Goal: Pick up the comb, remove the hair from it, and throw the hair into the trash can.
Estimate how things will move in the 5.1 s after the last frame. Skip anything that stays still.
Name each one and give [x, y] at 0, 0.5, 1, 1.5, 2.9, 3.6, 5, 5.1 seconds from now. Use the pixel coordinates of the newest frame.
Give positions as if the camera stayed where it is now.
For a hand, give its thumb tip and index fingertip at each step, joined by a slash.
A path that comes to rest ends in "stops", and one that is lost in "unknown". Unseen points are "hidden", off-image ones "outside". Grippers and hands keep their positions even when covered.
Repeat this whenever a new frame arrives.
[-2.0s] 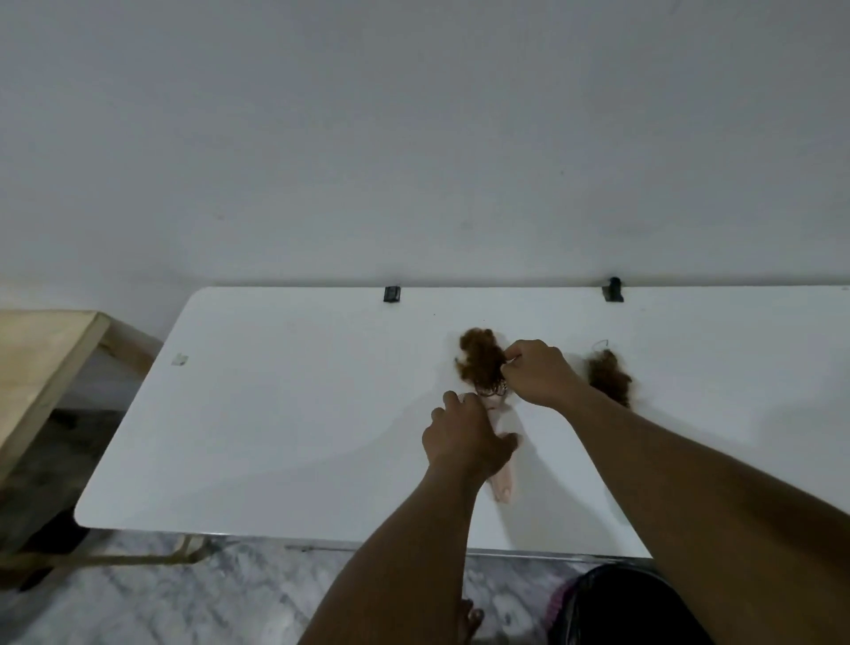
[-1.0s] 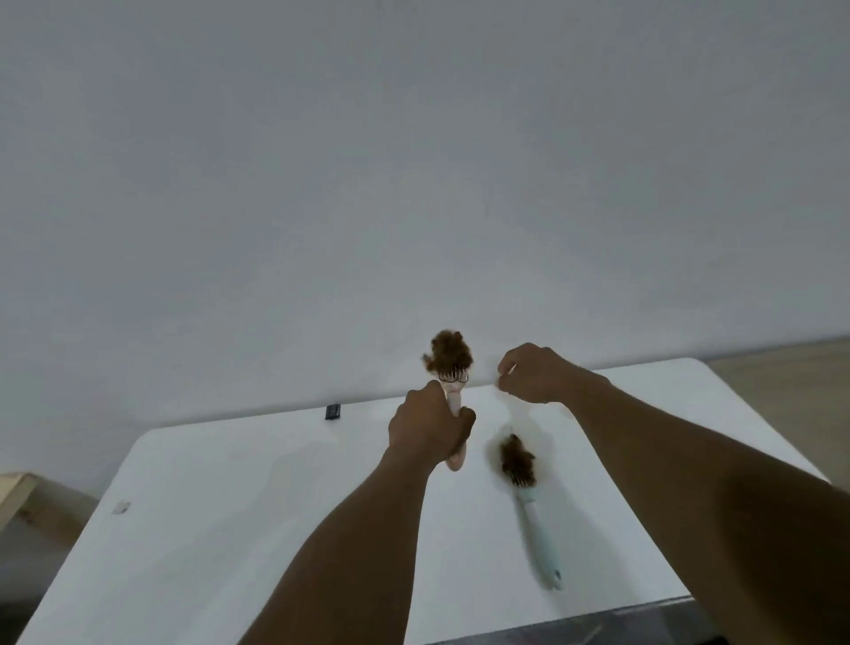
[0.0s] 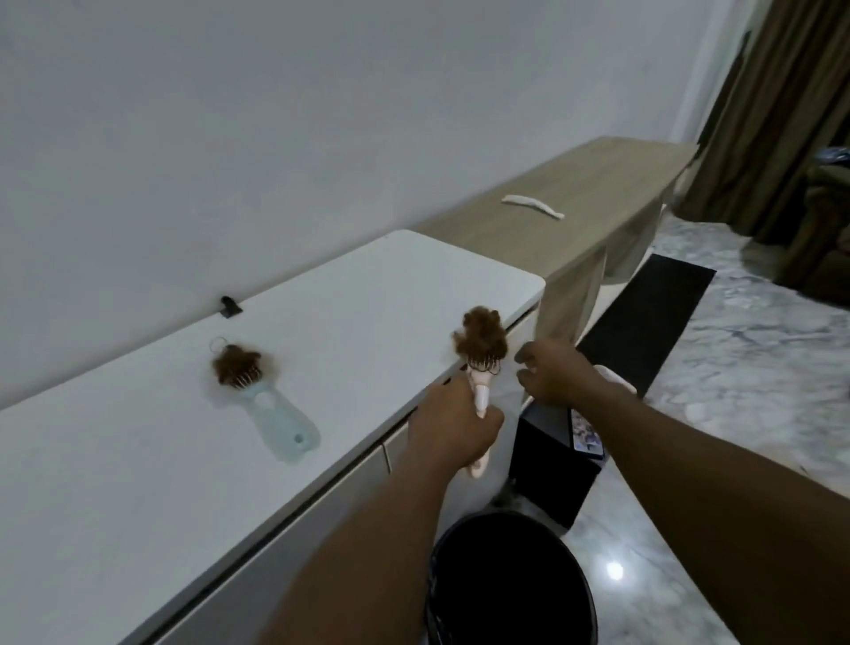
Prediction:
pink hairbrush: [481, 396] outside outside [493, 625] [497, 607] [493, 603] stops
brown hair clump: [481, 335] [527, 569] [511, 609] [499, 568] [510, 549] [503, 566] stops
left hand: [494, 407]/[478, 402] outside/[507, 635] outside [505, 628]/[498, 636] [504, 619]/[494, 611] [500, 619]/[491, 609] [501, 611]/[489, 610] [500, 611]/[489, 609]
right hand: [520, 374]/[520, 361] [571, 580]/[566, 570] [527, 598]/[528, 604] [515, 583]/[522, 594] [520, 559]/[519, 559] [499, 558]/[500, 554] [502, 576]/[504, 570] [507, 572]/[507, 569]

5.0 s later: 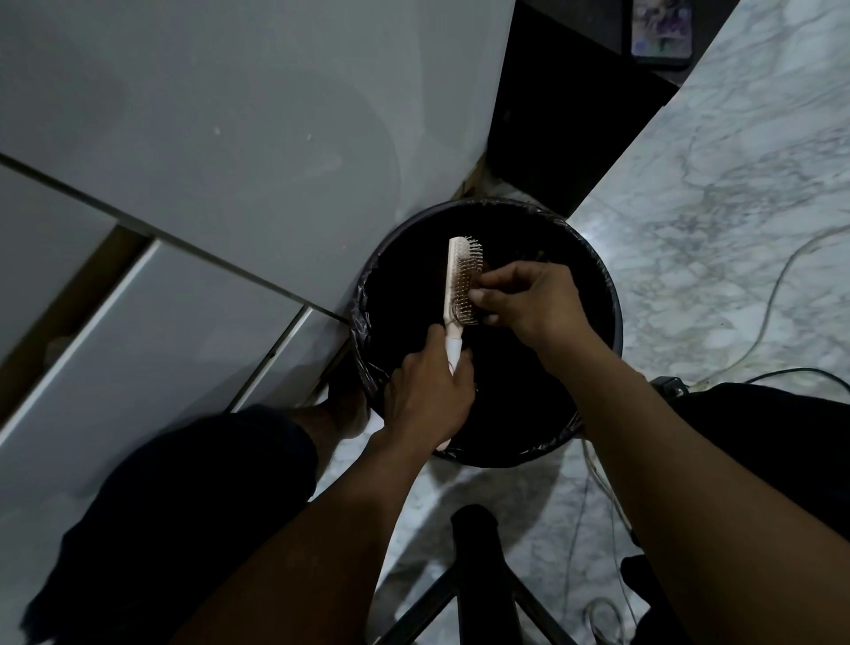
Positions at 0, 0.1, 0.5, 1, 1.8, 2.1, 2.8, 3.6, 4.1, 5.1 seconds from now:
brown hair clump: [469, 286] [471, 285] [475, 282] [482, 277] [486, 281] [492, 281] [490, 277] [495, 273] [528, 253] hidden
left hand: [472, 348]/[452, 349] [471, 348]/[453, 347] [466, 352]/[447, 352] [472, 347]/[453, 334] [469, 338]/[448, 334] [463, 343]/[444, 333] [464, 338]/[444, 329] [456, 344]/[439, 330] [457, 339]/[437, 334] [454, 339]/[434, 314]
right hand: [474, 298]/[478, 288] [482, 290]/[483, 287] [515, 278]/[491, 271] [494, 263]/[494, 269] [500, 277]/[499, 271] [499, 268]/[499, 264] [499, 269]/[502, 272] [451, 280]/[465, 301] [506, 256]/[493, 276] [468, 277]/[473, 314]

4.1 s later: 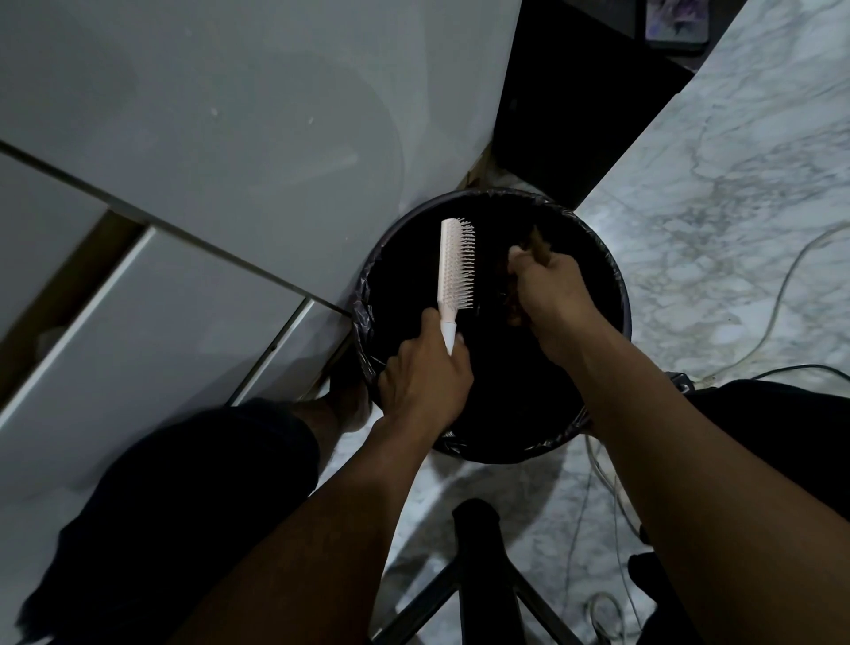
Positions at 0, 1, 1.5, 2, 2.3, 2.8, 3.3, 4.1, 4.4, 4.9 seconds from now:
pink hairbrush: [448, 326] [452, 322] [447, 320] [473, 324] [464, 324] [434, 326] [464, 336] [473, 338] stops
left hand: [461, 334]/[440, 329] [459, 334]/[438, 308] [458, 327]/[435, 313] [482, 338]/[465, 325] [476, 333]/[457, 319] [447, 329]/[424, 326] [478, 343]/[471, 345] [485, 346]/[484, 347] [487, 342]/[480, 349] [483, 351]/[482, 345]
right hand: [513, 249]/[499, 269] [473, 271]/[478, 309] [500, 259]/[496, 287] [521, 221]/[488, 259] [501, 241]/[506, 291] [494, 290]/[511, 294] [460, 288]/[476, 280] [486, 261]/[498, 289] [541, 248]/[516, 285] [480, 263]/[494, 285]

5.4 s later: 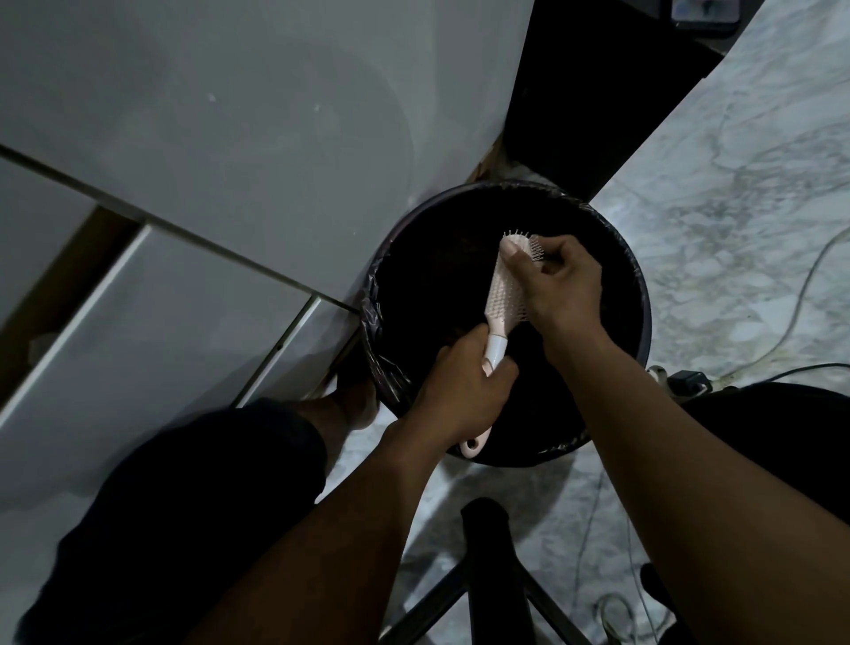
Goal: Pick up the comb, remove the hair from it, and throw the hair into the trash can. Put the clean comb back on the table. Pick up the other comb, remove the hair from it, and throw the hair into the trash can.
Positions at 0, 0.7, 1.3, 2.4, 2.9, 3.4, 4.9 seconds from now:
pink hairbrush: [497, 342] [469, 325] hidden hidden hidden hidden hidden
left hand: [506, 359]/[496, 365] [494, 333]/[472, 343] unknown
right hand: [503, 241]/[522, 248] [509, 282]/[532, 272] unknown

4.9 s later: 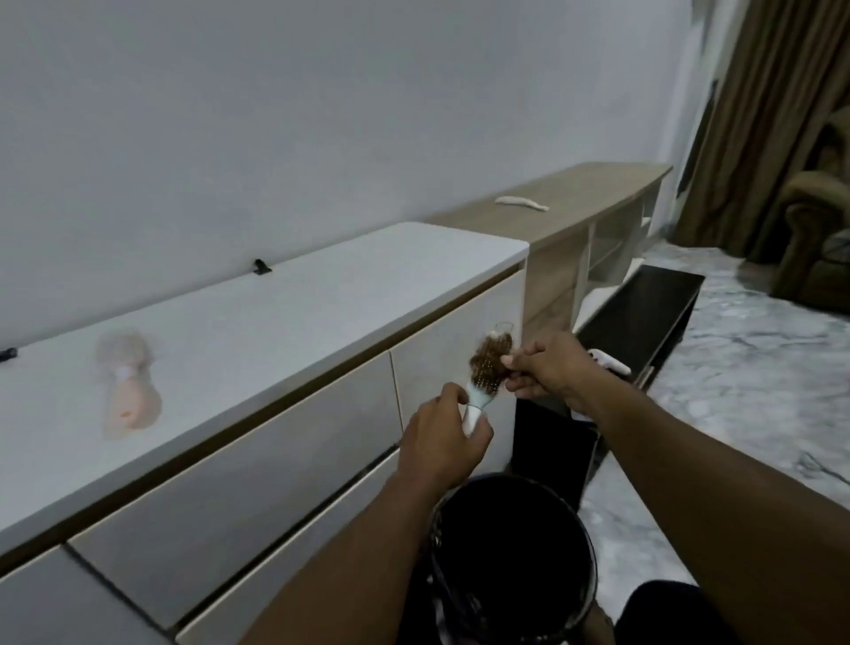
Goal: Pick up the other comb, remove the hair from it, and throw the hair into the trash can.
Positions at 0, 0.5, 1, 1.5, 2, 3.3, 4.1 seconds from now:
light blue hairbrush: [474, 408] [487, 529] [491, 550] [488, 544] [499, 551] [495, 548] [492, 545]
brown hair clump: [490, 359] [506, 493] [508, 513] [511, 509] [517, 519] [510, 513] [509, 517]
left hand: [487, 412]/[469, 396] [496, 534]/[480, 539] [500, 549]/[488, 550] [497, 542]/[484, 547] [508, 549]/[493, 552] [499, 549]/[490, 549] [495, 546]/[488, 547]
right hand: [503, 362]/[511, 364] [522, 492]/[520, 500] [503, 501]/[515, 511] [527, 511]/[516, 511] [525, 503]/[524, 507] [496, 514]/[506, 514] [492, 523]/[500, 516]

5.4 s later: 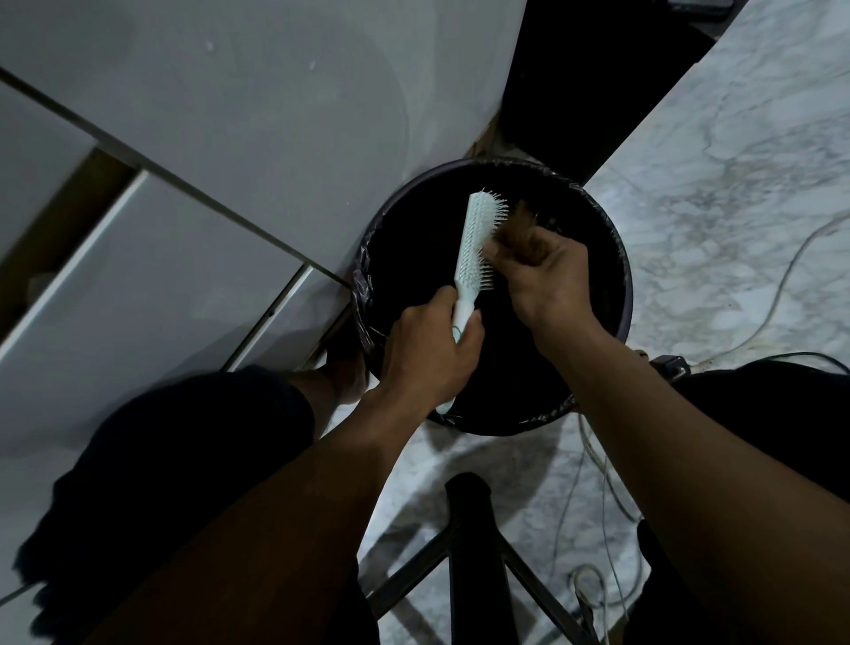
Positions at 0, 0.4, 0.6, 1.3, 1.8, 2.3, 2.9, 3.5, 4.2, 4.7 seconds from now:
light blue hairbrush: [465, 303] [443, 299] [440, 297] [477, 308] [462, 303] [452, 301] [465, 304] stops
brown hair clump: [517, 229] [540, 231] [529, 233] hidden hidden hidden hidden hidden hidden hidden
left hand: [480, 310]/[455, 322] [456, 299]/[443, 309] [457, 295]/[443, 309] [490, 318]/[464, 316] [478, 308]/[452, 308] [466, 304]/[443, 323] [479, 306]/[459, 327] [481, 310]/[465, 336] [475, 309]/[458, 336] [484, 307]/[466, 335]
right hand: [482, 245]/[488, 239] [509, 245]/[503, 246] [491, 262]/[507, 260] [535, 200]/[496, 240] [527, 204]/[513, 281] [485, 239]/[495, 251] [501, 234]/[496, 257] [475, 242]/[494, 251] [478, 230]/[510, 232] [539, 231]/[522, 269]

